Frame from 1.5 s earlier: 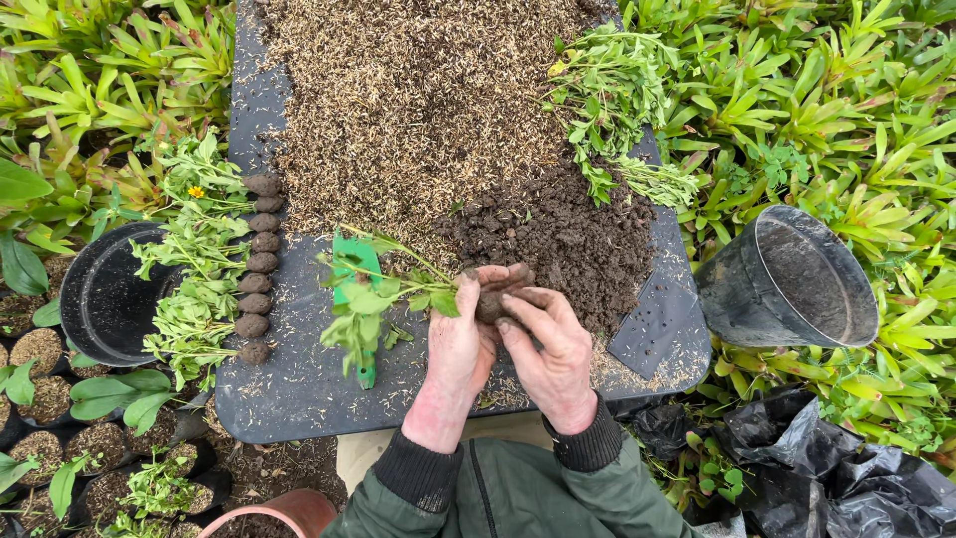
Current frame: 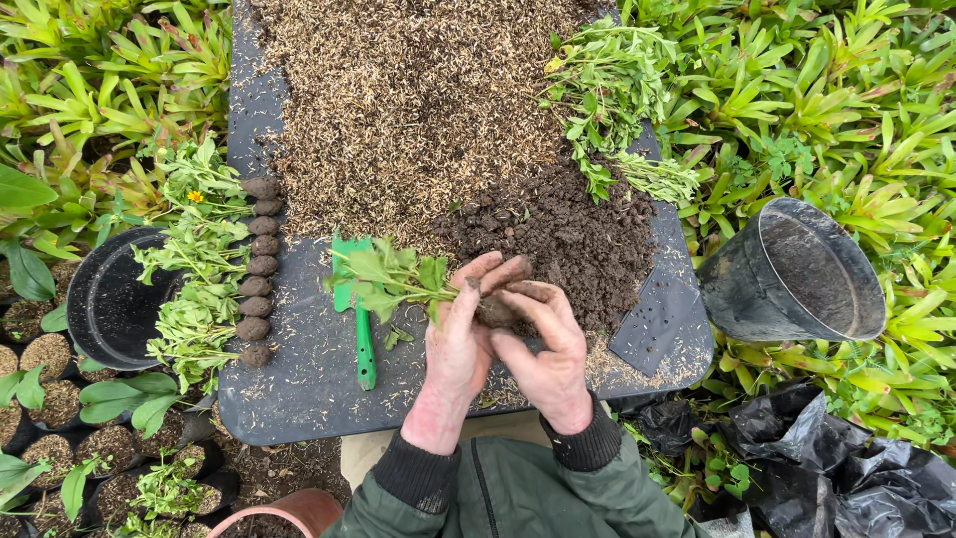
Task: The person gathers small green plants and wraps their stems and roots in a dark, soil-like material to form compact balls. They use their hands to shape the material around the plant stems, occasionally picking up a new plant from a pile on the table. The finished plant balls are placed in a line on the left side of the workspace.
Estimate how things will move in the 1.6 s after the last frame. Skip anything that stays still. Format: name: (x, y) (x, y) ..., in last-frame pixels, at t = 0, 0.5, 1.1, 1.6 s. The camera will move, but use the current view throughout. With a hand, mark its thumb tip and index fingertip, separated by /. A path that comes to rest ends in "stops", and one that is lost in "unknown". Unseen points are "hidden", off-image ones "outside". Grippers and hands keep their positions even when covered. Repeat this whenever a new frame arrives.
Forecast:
leafy seedling with soil ball: (430, 290) (427, 293) (445, 293) (455, 290)
left hand: (471, 279)/(496, 254) (451, 277)/(476, 255) (482, 298)/(506, 273) (496, 307)/(507, 287)
right hand: (494, 327)/(503, 293) (504, 330)/(503, 298) (499, 324)/(521, 293) (511, 325)/(525, 291)

